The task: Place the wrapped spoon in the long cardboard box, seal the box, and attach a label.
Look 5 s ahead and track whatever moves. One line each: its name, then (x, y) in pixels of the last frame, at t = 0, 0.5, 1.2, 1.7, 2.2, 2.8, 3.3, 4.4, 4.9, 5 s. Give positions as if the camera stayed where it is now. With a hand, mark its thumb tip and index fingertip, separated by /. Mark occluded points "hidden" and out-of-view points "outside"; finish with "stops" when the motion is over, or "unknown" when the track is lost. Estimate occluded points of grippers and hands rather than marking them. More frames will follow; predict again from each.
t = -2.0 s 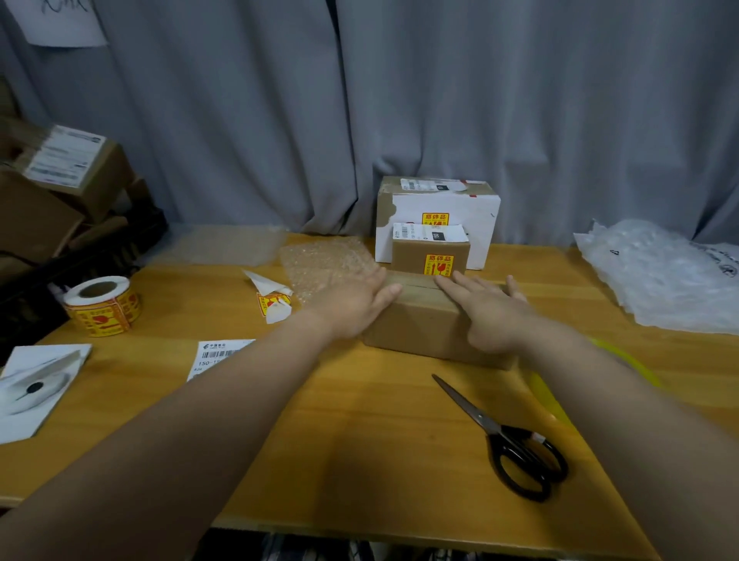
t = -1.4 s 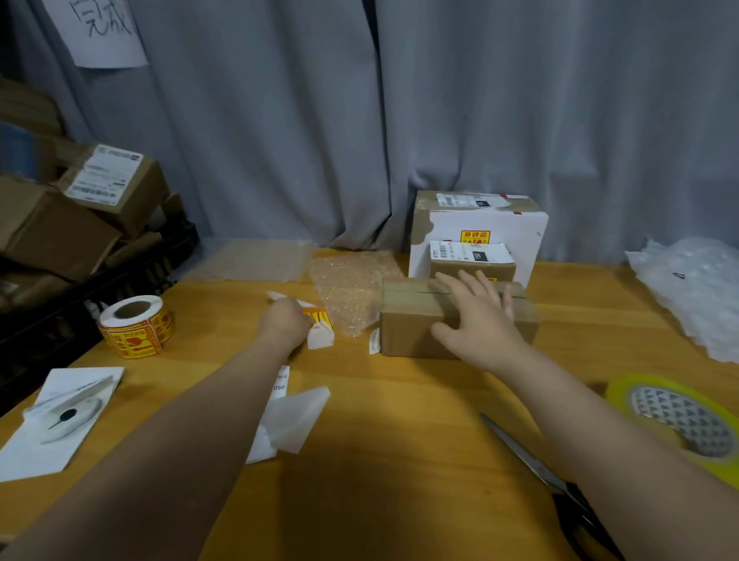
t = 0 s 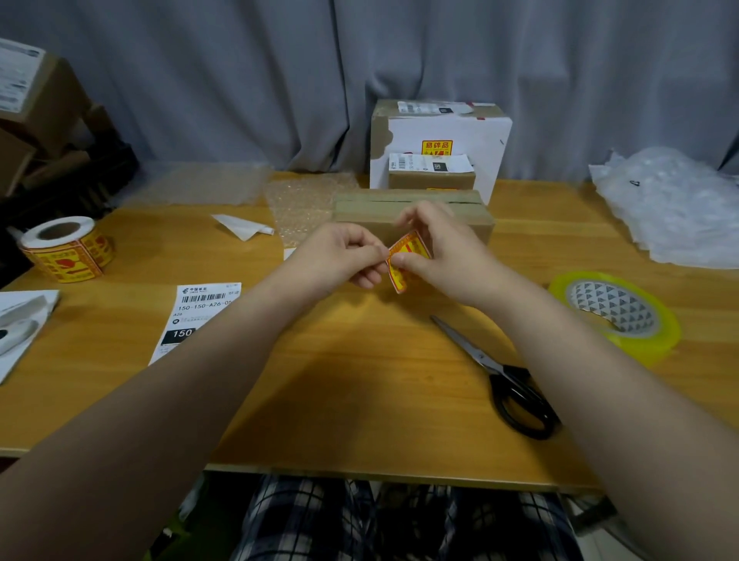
yellow and red fragile sticker: (405, 259) (399, 210) (384, 214) (381, 216) (381, 218) (424, 232) (421, 235) (418, 236) (384, 238) (383, 237)
left hand: (386, 250)/(387, 257) (386, 227)/(397, 229) (385, 223)/(395, 226) (384, 227)/(393, 232) (379, 226)/(390, 232) (388, 248)/(397, 252) (395, 260)/(402, 264) (393, 258)/(398, 263) (387, 255)/(392, 257) (388, 255)/(393, 258)
right hand: (392, 256)/(394, 235) (394, 220)/(390, 207) (396, 224)/(389, 215) (392, 227)/(384, 218) (388, 233)/(383, 220) (414, 224)/(438, 190) (409, 226)/(430, 185) (406, 230)/(430, 185) (392, 257)/(386, 244) (395, 254)/(387, 242)

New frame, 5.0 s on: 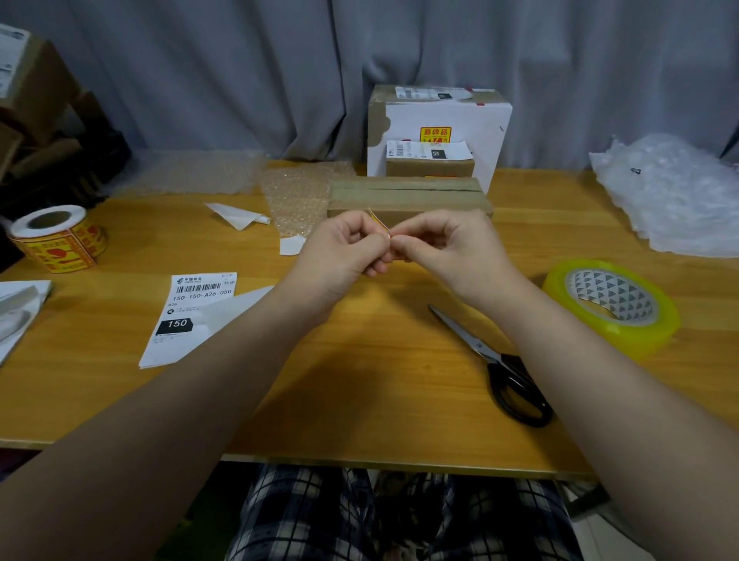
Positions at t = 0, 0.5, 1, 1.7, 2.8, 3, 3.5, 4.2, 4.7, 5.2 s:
yellow and red fragile sticker: (380, 223) (383, 222) (386, 225) (384, 231) (389, 221) (383, 221) (392, 234) (400, 247) (402, 255) (399, 255)
left hand: (385, 243)/(390, 246) (387, 248)/(390, 249) (386, 253)/(391, 252) (382, 249)/(388, 250) (384, 235)/(388, 245) (384, 241)/(389, 249) (377, 227)/(382, 247) (391, 234)/(392, 251) stops
right hand: (392, 242)/(384, 230) (394, 241)/(389, 243) (395, 246)/(390, 249) (394, 244)/(389, 246) (405, 217)/(381, 235) (388, 235)/(382, 239) (395, 232)/(390, 241) (403, 235)/(385, 240) (401, 227)/(395, 230) (396, 225)/(396, 228)

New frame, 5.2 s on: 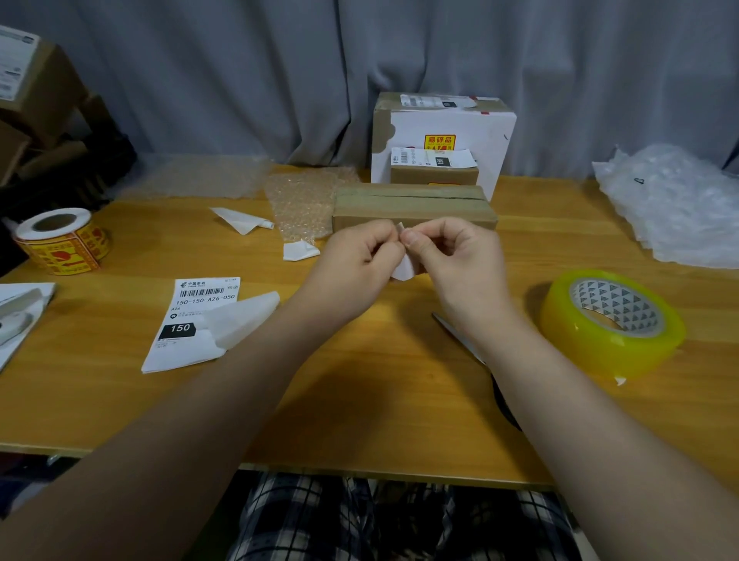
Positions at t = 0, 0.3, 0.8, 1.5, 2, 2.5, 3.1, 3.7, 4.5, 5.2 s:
yellow and red fragile sticker: (404, 263) (408, 253) (413, 247) (405, 241) (415, 236) (420, 230) (420, 231) (402, 261) (454, 231) (455, 198)
small white sticker backing paper: hidden hidden hidden (395, 235) (393, 235) (377, 234) (357, 284) stops
left hand: (400, 239)/(395, 263) (396, 238)/(397, 258) (399, 222)/(405, 241) (399, 220)/(410, 239) (387, 216)/(403, 233) (361, 218)/(372, 240) (378, 236)/(371, 250) (402, 252)/(404, 265) (392, 232)/(357, 173) (440, 182)/(403, 173)
right hand: (401, 233)/(401, 236) (410, 229)/(399, 236) (414, 226)/(404, 233) (405, 228)/(395, 235) (415, 225)/(418, 233) (429, 221)/(436, 225) (418, 211)/(416, 221) (415, 285)/(410, 275) (460, 226)/(454, 239) (458, 178)/(459, 217)

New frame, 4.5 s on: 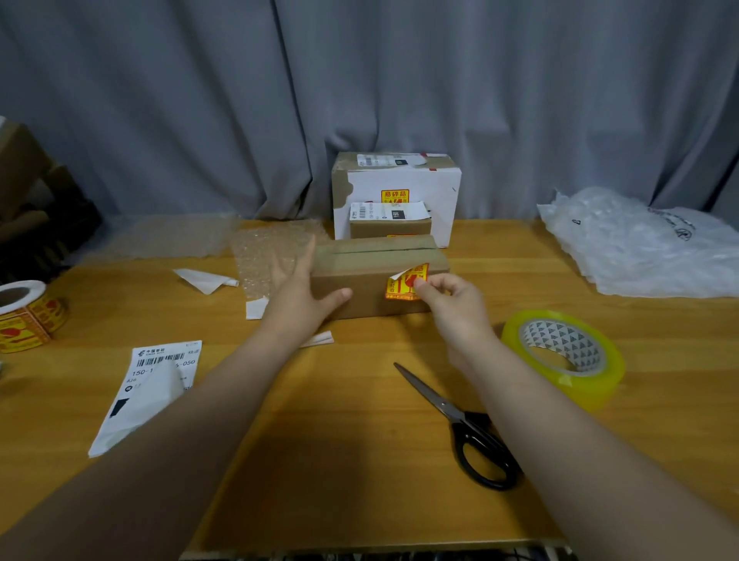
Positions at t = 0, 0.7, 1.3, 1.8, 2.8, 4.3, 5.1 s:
long brown cardboard box: (374, 278) (372, 265) (369, 264) (369, 263) (373, 284) (363, 291) (363, 291)
yellow and red fragile sticker: (408, 283) (406, 252) (400, 262) (401, 263) (404, 303) hidden (392, 310)
white printed shipping label: (148, 391) (148, 391) (148, 391) (148, 391) (148, 391) (200, 198) (394, 262)
left hand: (351, 287)/(314, 234) (391, 239)/(359, 230) (395, 244)/(353, 230) (392, 239)/(354, 229) (375, 279)/(359, 271) (187, 170)/(191, 162) (334, 246)/(344, 251)
right hand: (413, 278)/(408, 291) (407, 235)/(412, 270) (405, 250)/(413, 277) (409, 259)/(441, 244) (402, 300)/(428, 262) (299, 239)/(318, 202) (378, 207)/(384, 222)

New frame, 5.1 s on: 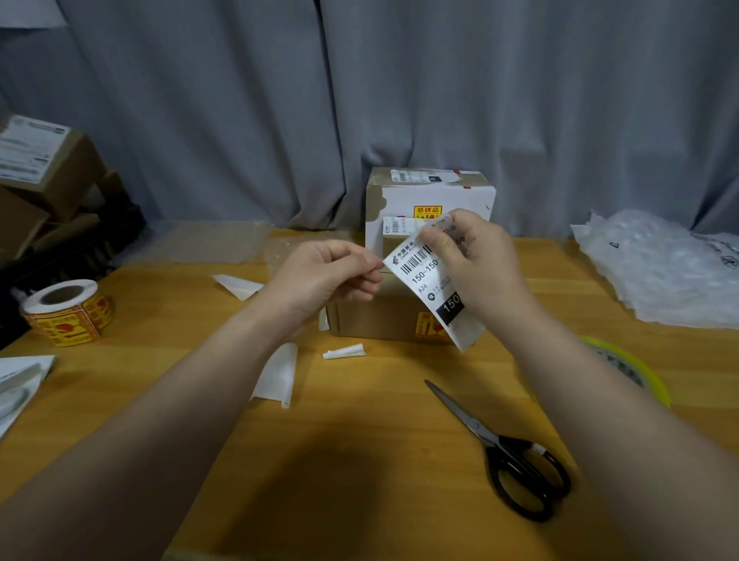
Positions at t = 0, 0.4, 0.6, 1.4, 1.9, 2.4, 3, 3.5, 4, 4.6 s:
white printed shipping label: (436, 281) (434, 286) (424, 292) (395, 307) (392, 297) (383, 270) (380, 278) (399, 264) (434, 243) (488, 233)
white shipping label backing paper: hidden hidden hidden hidden hidden hidden hidden (375, 282) (341, 258) (298, 272)
left hand: (375, 261)/(384, 266) (381, 267)/(387, 271) (385, 250)/(392, 253) (381, 244)/(390, 248) (379, 250)/(386, 253) (385, 239)/(393, 251) (395, 222)/(390, 258) (359, 227)/(369, 258) (292, 249)/(302, 275) (293, 251)/(288, 275)
right hand: (420, 225)/(424, 239) (411, 239)/(420, 227) (398, 239)/(400, 230) (389, 239)/(381, 235) (398, 233)/(389, 238) (410, 231)/(393, 235) (385, 238)/(378, 250) (410, 230)/(423, 232) (469, 227)/(478, 233) (515, 218)/(509, 225)

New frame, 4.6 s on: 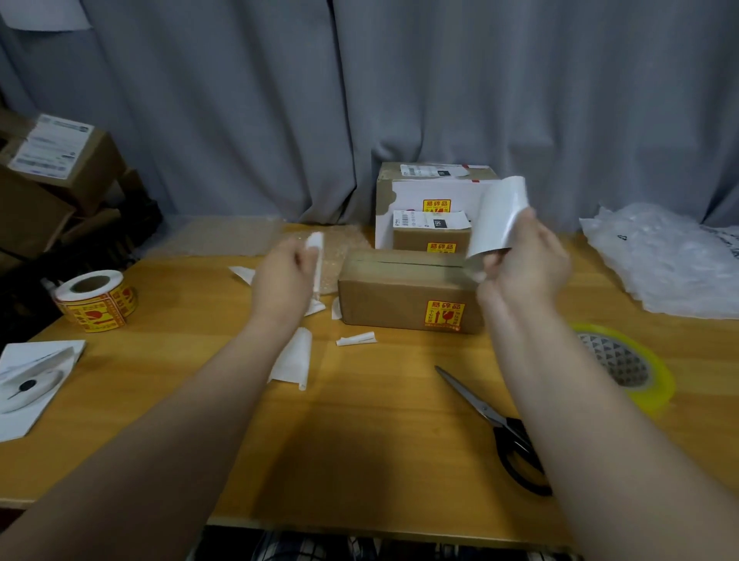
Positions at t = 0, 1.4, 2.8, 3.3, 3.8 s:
white printed shipping label: (497, 222) (416, 242) (417, 264) (423, 261) (423, 268)
white shipping label backing paper: (314, 261) (322, 335) (322, 335) (322, 335) hidden
left hand: (308, 243)/(303, 265) (400, 241)/(394, 231) (396, 246)/(378, 251) (394, 249)/(373, 254) (422, 229)/(421, 213)
right hand: (523, 209)/(517, 215) (453, 224)/(445, 219) (455, 252)/(450, 261) (395, 260)/(410, 234) (405, 301)/(429, 244)

